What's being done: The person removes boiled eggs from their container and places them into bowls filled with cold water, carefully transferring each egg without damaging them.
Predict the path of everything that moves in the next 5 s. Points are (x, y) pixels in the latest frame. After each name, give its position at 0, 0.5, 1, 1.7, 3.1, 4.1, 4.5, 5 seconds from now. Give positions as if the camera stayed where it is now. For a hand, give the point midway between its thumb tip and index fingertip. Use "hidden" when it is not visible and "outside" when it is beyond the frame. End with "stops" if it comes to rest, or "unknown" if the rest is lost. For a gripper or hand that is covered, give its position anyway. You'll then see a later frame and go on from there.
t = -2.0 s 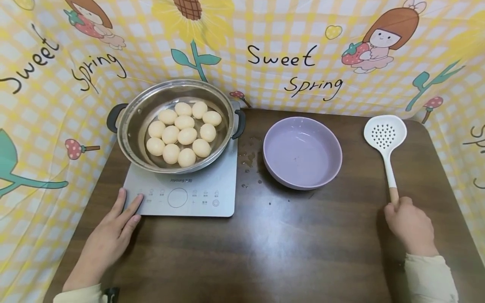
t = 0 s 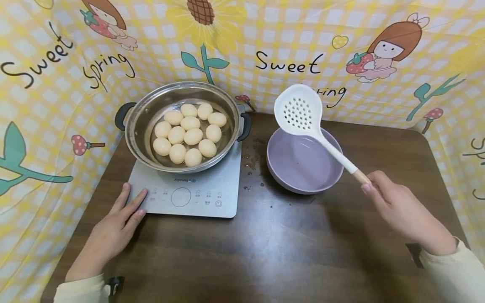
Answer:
white slotted spoon: (319, 137) (309, 133) (277, 129) (245, 131) (228, 137) (222, 144) stops
pale boiled egg: (193, 157) (193, 157) (193, 157) (193, 157) (193, 157) (186, 158) (186, 157) (187, 147)
right hand: (354, 185) (344, 176) (322, 167) (294, 159) (278, 144) (270, 151) (267, 152) (271, 154)

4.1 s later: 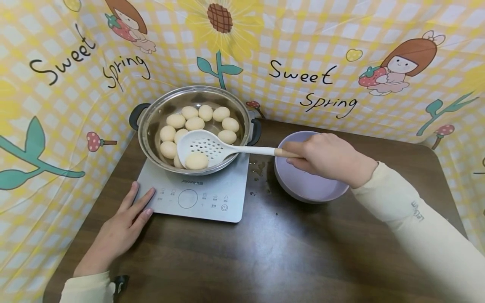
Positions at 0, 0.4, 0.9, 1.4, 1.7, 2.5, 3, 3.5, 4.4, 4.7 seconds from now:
white slotted spoon: (233, 149) (232, 148) (235, 148) (247, 146) (256, 146) (278, 147) (287, 147) (298, 149) (323, 158) (329, 161)
pale boiled egg: (196, 161) (196, 159) (198, 150) (212, 139) (220, 142) (243, 139) (268, 130) (272, 132) (305, 140) (298, 153)
right hand: (279, 158) (277, 159) (281, 162) (291, 162) (303, 163) (322, 165) (334, 168) (345, 171) (368, 183) (371, 188)

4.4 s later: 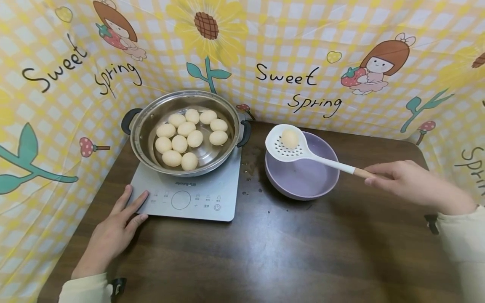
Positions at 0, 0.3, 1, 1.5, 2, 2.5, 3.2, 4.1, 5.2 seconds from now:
white slotted spoon: (311, 156) (317, 159) (326, 152) (329, 148) (318, 147) (290, 143) (236, 146) (225, 144) (230, 131)
pale boiled egg: (290, 138) (285, 151) (278, 173) stops
right hand: (353, 178) (356, 182) (363, 182) (365, 181) (354, 181) (329, 177) (277, 170) (267, 158) (272, 144)

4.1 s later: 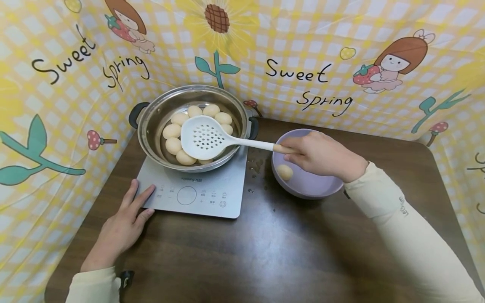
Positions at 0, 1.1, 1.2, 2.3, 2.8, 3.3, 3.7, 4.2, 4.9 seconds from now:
white slotted spoon: (233, 141) (238, 127) (239, 129) (232, 141) (230, 144) (230, 144) (229, 143) (229, 144) (237, 138)
pale boiled egg: (205, 160) (205, 160) (205, 160) (200, 155) (195, 154) (189, 154) (197, 147) (199, 145) (224, 131)
right hand: (275, 156) (281, 142) (281, 143) (277, 152) (272, 151) (271, 149) (272, 150) (274, 154) (282, 155)

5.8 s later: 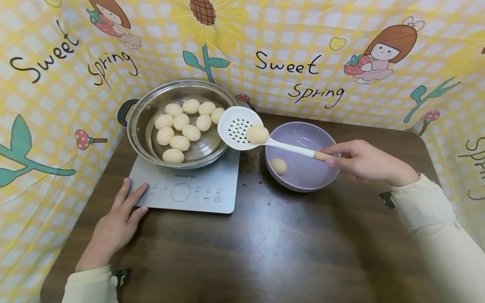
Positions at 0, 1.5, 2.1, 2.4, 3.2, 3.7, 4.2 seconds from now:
white slotted spoon: (270, 141) (303, 158) (313, 158) (316, 155) (322, 144) (316, 142) (294, 134)
pale boiled egg: (258, 135) (292, 150) (300, 151) (290, 154) (275, 151) stops
right hand: (313, 161) (340, 180) (347, 182) (349, 180) (354, 174) (350, 173) (331, 167)

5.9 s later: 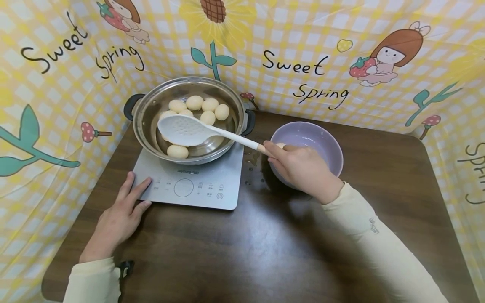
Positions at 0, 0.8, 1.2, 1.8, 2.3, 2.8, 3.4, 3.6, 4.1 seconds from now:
white slotted spoon: (216, 131) (212, 134) (209, 141) (209, 142) (210, 142) (209, 142) (224, 136) (235, 132) (260, 135)
pale boiled egg: (177, 151) (177, 151) (183, 151) (183, 148) (180, 149) (179, 145) (193, 135) (204, 130) (231, 131)
right hand: (260, 152) (255, 153) (253, 160) (253, 160) (252, 159) (252, 159) (267, 155) (276, 153) (303, 158)

